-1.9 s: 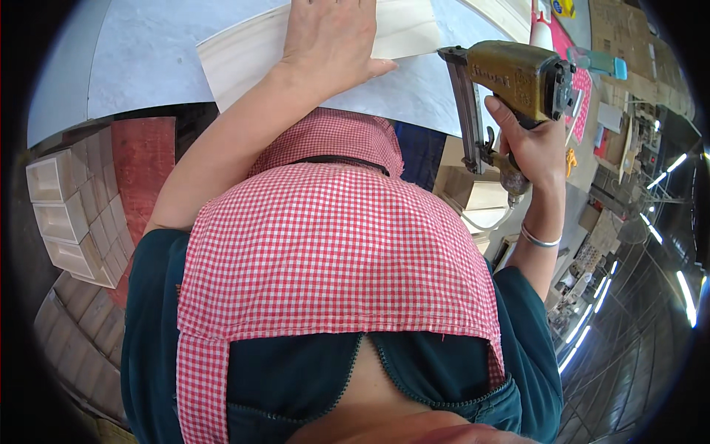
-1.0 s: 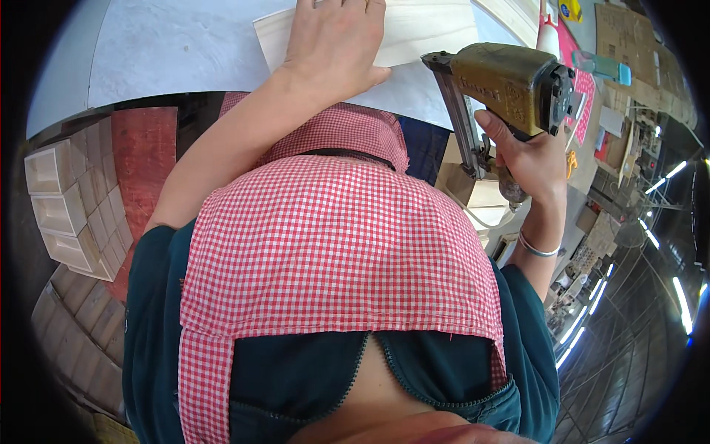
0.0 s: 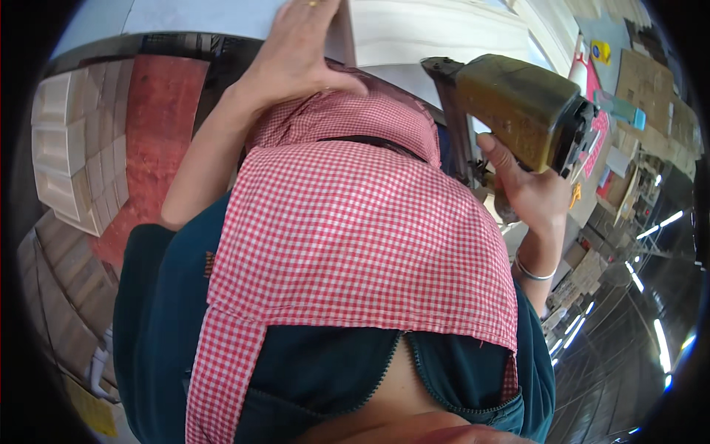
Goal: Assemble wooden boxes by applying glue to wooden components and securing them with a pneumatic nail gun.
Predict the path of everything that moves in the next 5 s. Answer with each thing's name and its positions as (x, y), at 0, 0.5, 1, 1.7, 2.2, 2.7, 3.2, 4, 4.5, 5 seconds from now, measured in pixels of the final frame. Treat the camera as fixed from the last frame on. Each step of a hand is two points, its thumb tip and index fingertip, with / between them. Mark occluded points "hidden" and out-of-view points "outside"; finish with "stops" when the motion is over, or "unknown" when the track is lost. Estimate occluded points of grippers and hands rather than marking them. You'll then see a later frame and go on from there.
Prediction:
pneumatic nail gun: (510, 113) (390, 108) (263, 61) (232, 15) (584, 105) (566, 146) stops
wooden box with bottom: (422, 33) (428, 29) (416, 13) (401, 10) (392, 12) outside (50, 119) (67, 255) (67, 239) (67, 239)
left hand: (352, 114)/outside (378, 74)/outside (380, 74)/outside (375, 72)/outside (337, 61)/outside (191, 64)/(202, 68) (84, 134)/(85, 125) (90, 231)/(88, 226) (85, 265)/(91, 260) unknown
right hand: (481, 141)/(506, 116) (435, 144)/(465, 114) (435, 116)/(471, 89) (435, 94)/(461, 50) (577, 120)/(581, 122) (554, 141)/(568, 141) (563, 140)/(566, 143) (588, 102)/(609, 107) (516, 39)/(526, 29) (532, 57)/(540, 41)

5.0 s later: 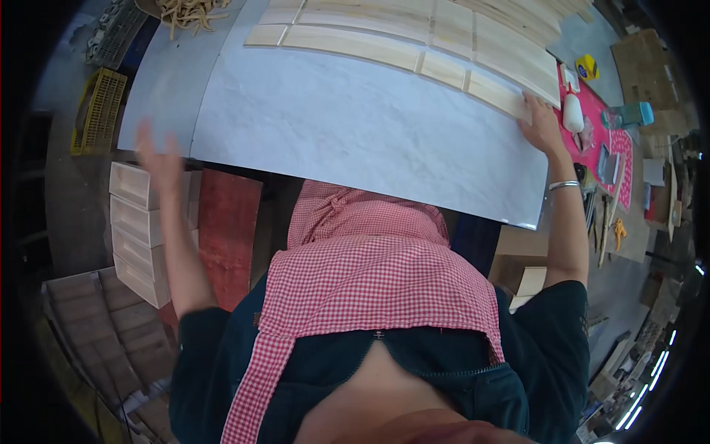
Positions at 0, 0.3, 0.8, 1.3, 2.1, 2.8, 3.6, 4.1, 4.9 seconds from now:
pneumatic nail gun: (572, 195) (572, 195) (572, 195) (572, 195) (572, 195) (572, 195) (578, 182) (601, 197) (474, 202)
grooved wooden strip folding into a frame: (399, 58) (403, 60) (403, 74) (406, 115) (406, 124) (403, 121) (428, 118) (428, 104) (437, 107)
left hand: (166, 140)/(150, 125) (250, 49)/(261, 31) (289, 103)/(300, 82) (357, 93)/(350, 81) (359, 147)/(344, 79) (356, 143)/(340, 82) (369, 145)/(358, 98) (389, 130)/(376, 93) (405, 133)/(382, 81)
right hand: (520, 115)/(520, 94) (531, 118)/(529, 98) (485, 151)/(481, 134) (411, 140)/(430, 122) (401, 141)/(422, 132) (344, 150)/(357, 130) (571, 193)/(587, 197) (585, 199)/(591, 204) (445, 234)/(448, 199)

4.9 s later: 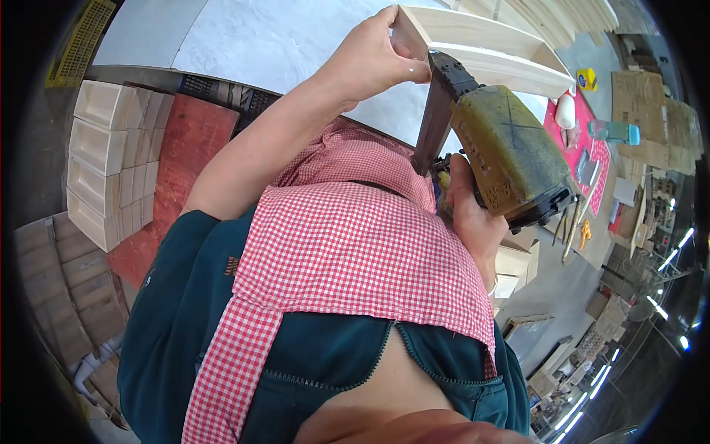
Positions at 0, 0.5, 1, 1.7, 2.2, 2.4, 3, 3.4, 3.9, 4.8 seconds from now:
pneumatic nail gun: (497, 150) (495, 146) (483, 147) (481, 143) (567, 174) (561, 182) stops
grooved wooden strip folding into a frame: (486, 52) (480, 52) (482, 32) (478, 35) (414, 61) (418, 58) (414, 59) (414, 59) (401, 45) (411, 58)
white glue bottle with red nozzle: (566, 111) (566, 111) (566, 111) (566, 111) (566, 111) (566, 111) (565, 104) (589, 123) (433, 62) (414, 28)
left hand: (433, 73)/(417, 23) (427, 69)/(413, 30) (431, 48)/(421, 34) (428, 47)/(417, 32) (335, 70)/(344, 18) (329, 68)/(338, 19) (247, 41)/(258, 57) (365, 90)/(363, 82) (405, 115)/(414, 90) (406, 118)/(410, 95)
right hand: (444, 186)/(452, 152) (440, 182)/(450, 150) (437, 172)/(463, 151) (438, 171)/(467, 150) (548, 196)/(562, 190) (547, 203)/(561, 199) (558, 108)/(567, 120) (586, 117)/(586, 126) (444, 69)/(467, 52) (407, 37)/(443, 14)

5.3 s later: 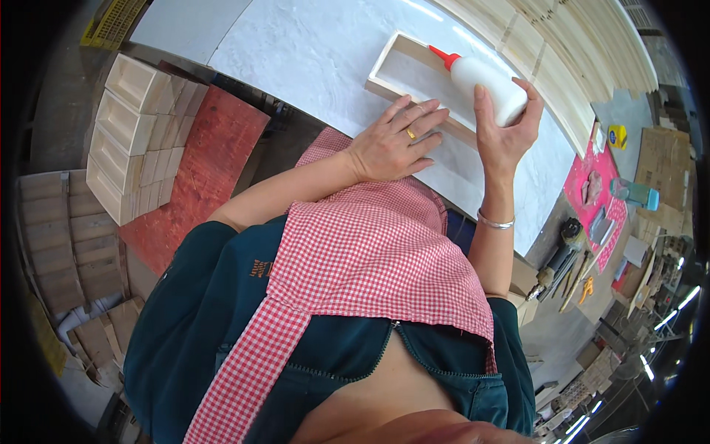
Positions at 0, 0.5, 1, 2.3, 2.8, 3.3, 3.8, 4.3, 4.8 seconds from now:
grooved wooden strip folding into a frame: (438, 89) (449, 97) hidden (452, 95) (450, 92) (451, 98) stops
white glue bottle with red nozzle: (487, 89) (537, 142) (558, 173) (446, 133) (470, 149) (522, 200) (541, 221) (586, 192) hidden
right hand: (477, 90)/(515, 80) (528, 139)/(560, 140) (552, 169)/(576, 174) (436, 136)/(479, 119) (457, 151)/(502, 139) (513, 197)/(545, 199) (533, 216)/(560, 223) (580, 190)/(587, 207) (594, 183)/(596, 190)

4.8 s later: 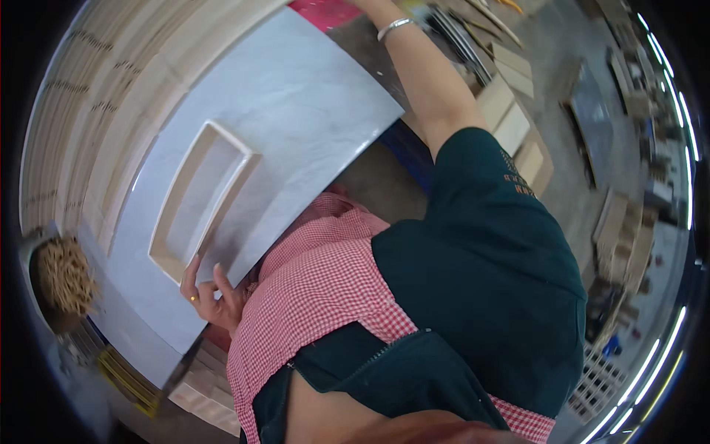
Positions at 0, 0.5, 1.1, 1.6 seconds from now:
thin wooden bottom panel: (510, 129) (510, 139) (523, 133) outside
left hand: (217, 270)/(223, 290) (174, 315)/(181, 324) (181, 319)/(173, 318) (191, 295)/(182, 295)
right hand: outside (496, 135)/(509, 148) (515, 137)/(509, 147) (423, 57)/(419, 19)

